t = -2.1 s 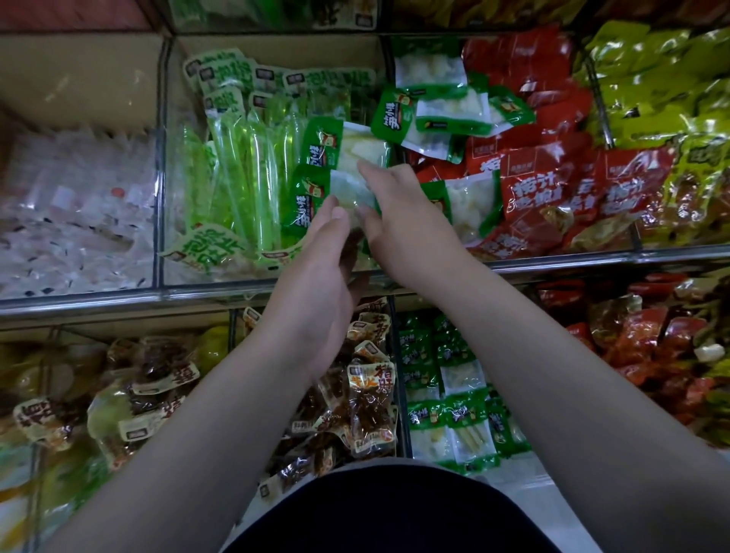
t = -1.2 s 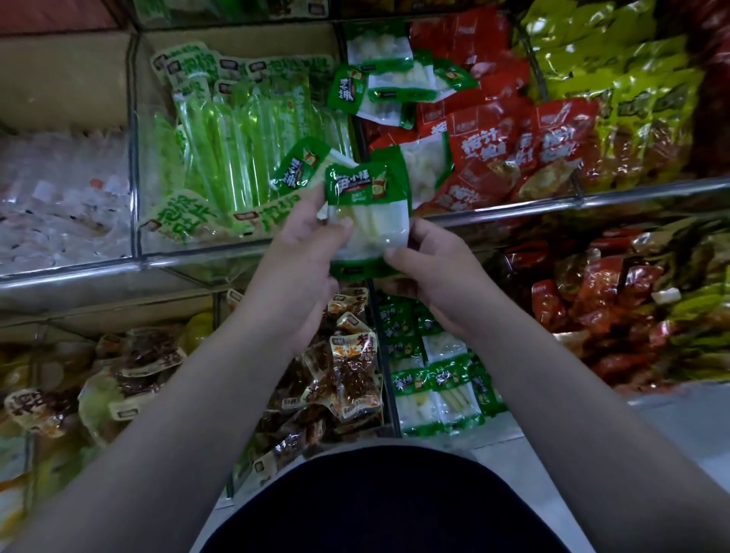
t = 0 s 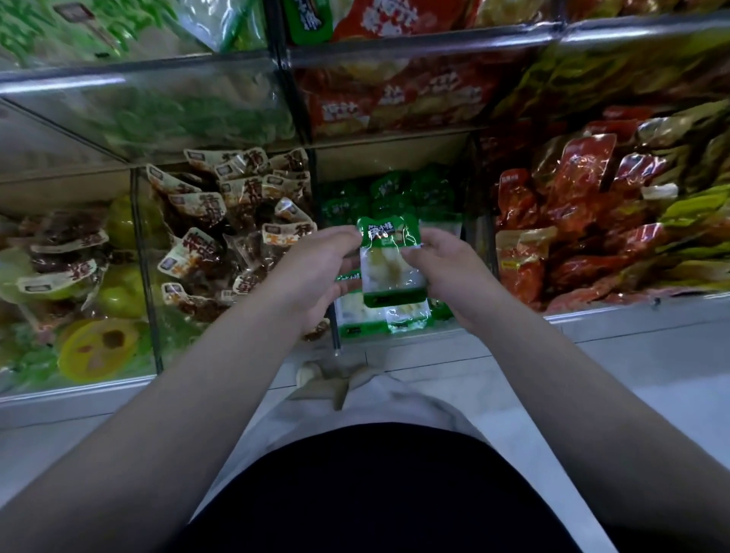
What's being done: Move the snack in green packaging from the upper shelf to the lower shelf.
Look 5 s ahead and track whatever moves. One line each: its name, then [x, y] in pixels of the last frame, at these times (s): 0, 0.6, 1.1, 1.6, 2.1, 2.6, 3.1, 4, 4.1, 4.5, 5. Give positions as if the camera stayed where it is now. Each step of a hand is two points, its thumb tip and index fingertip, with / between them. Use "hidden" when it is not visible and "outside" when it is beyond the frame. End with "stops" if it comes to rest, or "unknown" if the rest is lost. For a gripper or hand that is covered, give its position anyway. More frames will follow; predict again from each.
green and white snack packet: [391, 260] [417, 291] [443, 290] stops
green and white snack packet: [317, 18] [317, 18] [317, 18] [317, 18] [317, 18] [317, 18] [317, 18] outside outside outside [351, 74]
left hand: [360, 239]/[371, 235] [403, 279]/[391, 267] [439, 289]/[419, 275] [424, 268]/[414, 261] [389, 221]/[391, 216] [325, 115]/[342, 109] outside outside outside outside [332, 53]/[354, 71]
right hand: [396, 247]/[397, 234] [429, 274]/[436, 257] [448, 279]/[451, 266] [464, 254]/[460, 245] [443, 214]/[426, 213] [456, 99]/[402, 110] outside outside outside outside [385, 31]/[373, 49]

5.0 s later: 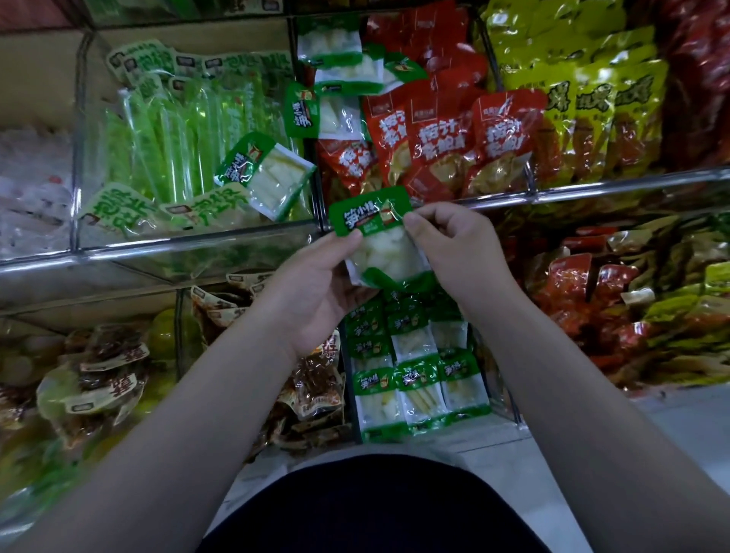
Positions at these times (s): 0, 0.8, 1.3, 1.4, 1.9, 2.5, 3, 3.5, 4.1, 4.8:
green and white snack packet: [380, 239] [427, 340] [440, 372] [443, 376] [455, 385] [456, 392] stops
green and white snack packet: [266, 174] [266, 174] [266, 174] [266, 174] [266, 174] [266, 174] [266, 174] [266, 174] [268, 173] [297, 173]
left hand: [368, 231]/[383, 239] [407, 341]/[409, 328] [423, 380]/[432, 378] [428, 385]/[433, 384] [446, 385]/[439, 377] [402, 325]/[400, 317] [343, 287]/[357, 271] [283, 225]/[308, 207] [268, 174]/[283, 163] [262, 183]/[276, 169]
right hand: [405, 212]/[397, 226] [457, 327]/[452, 325] [465, 363]/[458, 353] [469, 367]/[463, 354] [477, 367]/[476, 350] [459, 321]/[440, 316] [422, 280]/[390, 273] [368, 219]/[339, 211] [321, 146]/[306, 145] [298, 168]/[292, 170]

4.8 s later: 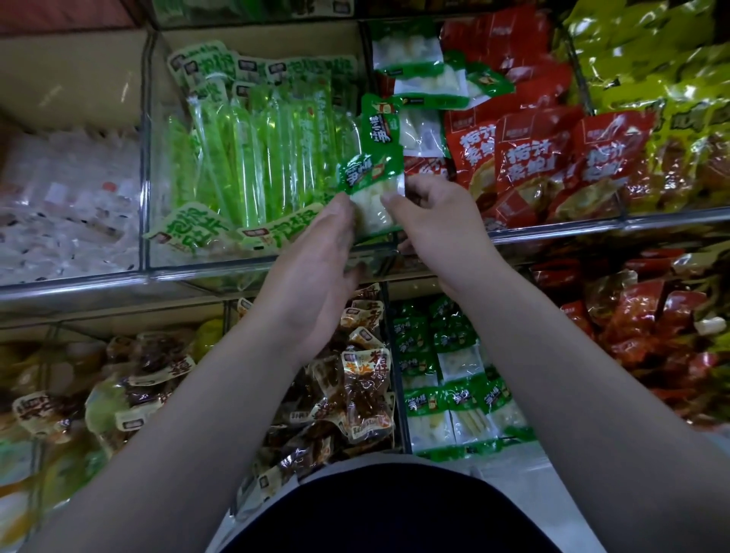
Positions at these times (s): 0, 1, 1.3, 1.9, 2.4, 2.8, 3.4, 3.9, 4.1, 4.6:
green and white snack packet: [373, 192] [458, 302] [485, 345] [499, 389] [500, 406] [512, 415] stops
left hand: [361, 211]/[358, 189] [428, 304]/[435, 288] [467, 350]/[490, 350] [488, 393]/[483, 383] [494, 391]/[485, 389] [495, 370]/[483, 372] [462, 301]/[474, 295] [435, 230]/[458, 224] [413, 211]/[438, 206] [385, 159]/[409, 163]
right hand: [381, 189]/[376, 191] [492, 301]/[481, 316] [516, 345]/[512, 361] [531, 393]/[521, 392] [531, 406]/[523, 393] [536, 369]/[525, 355] [542, 303]/[507, 296] [539, 253]/[495, 240] [529, 232]/[483, 223] [510, 163]/[466, 164]

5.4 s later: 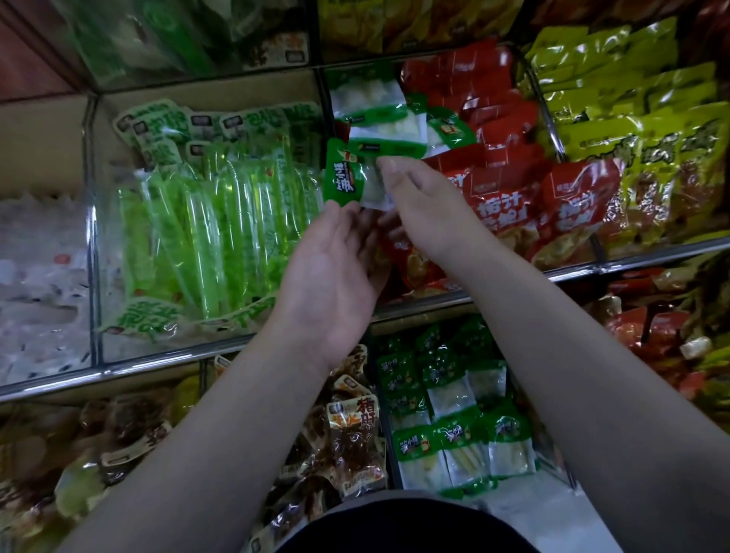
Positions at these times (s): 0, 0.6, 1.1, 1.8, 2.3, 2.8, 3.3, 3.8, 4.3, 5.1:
green and white snack packet: [367, 174] [364, 187] [350, 227] [397, 309] [431, 409] [435, 430] [435, 457] [423, 464] stops
left hand: [341, 198]/[380, 190] [361, 201]/[390, 186] [319, 255]/[367, 245] [308, 320]/[338, 294] [423, 410]/[439, 415] [413, 450]/[429, 436] [425, 477]/[428, 473] [415, 465]/[395, 452] [390, 418]/[387, 398] [355, 290]/[388, 271]
right hand: [384, 158]/[365, 166] [380, 181]/[371, 164] [370, 219]/[363, 223] [438, 293]/[422, 241] [453, 356]/[438, 344] [460, 415]/[451, 425] [454, 434]/[448, 447] [432, 442]/[438, 432] [448, 393]/[425, 384] [495, 267]/[421, 261]

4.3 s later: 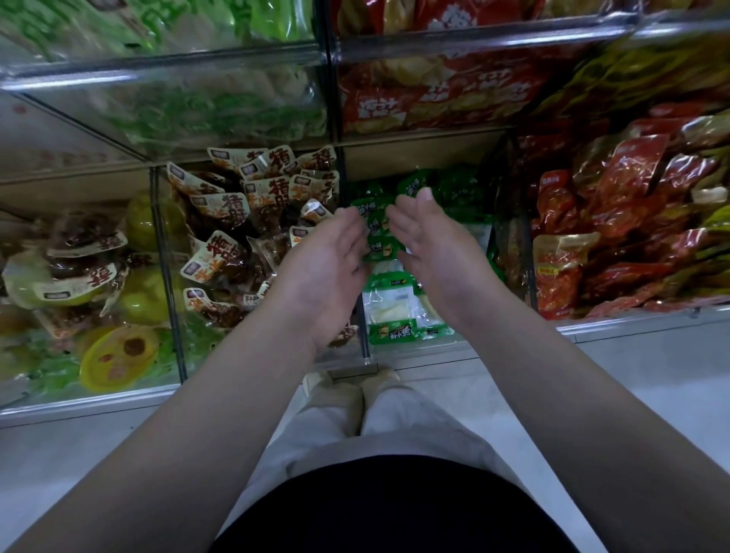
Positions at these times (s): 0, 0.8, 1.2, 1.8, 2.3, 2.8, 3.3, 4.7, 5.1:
green and white snack packet: outside outside outside outside outside outside [377, 143] [434, 296] [434, 298]
left hand: [347, 209]/[351, 208] outside outside outside outside outside [348, 89]/[368, 92] [428, 272]/[405, 256] [421, 249]/[403, 241]
right hand: [417, 191]/[396, 202] outside outside outside outside outside [407, 108]/[395, 124] [457, 274]/[451, 266] [463, 255]/[457, 246]

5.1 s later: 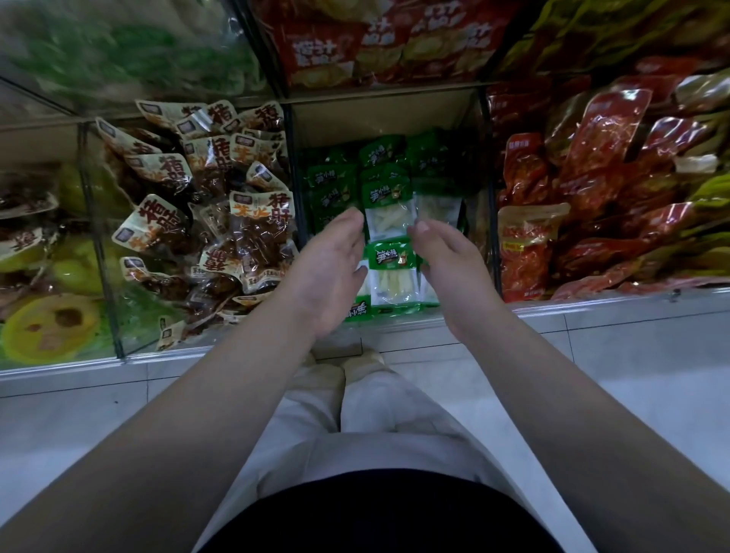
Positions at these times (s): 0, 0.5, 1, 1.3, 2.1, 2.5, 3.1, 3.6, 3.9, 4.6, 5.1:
green and white snack packet: outside outside outside outside outside outside outside outside [322, 3] [353, 162] [357, 196]
left hand: [363, 216]/[353, 210] [323, 142]/[342, 141] outside outside outside outside outside outside outside [306, 93]/[330, 91] [332, 143]/[344, 141]
right hand: [413, 224]/[411, 216] [412, 135]/[380, 132] outside outside outside outside outside outside outside [417, 98]/[376, 125] [394, 151]/[376, 167]

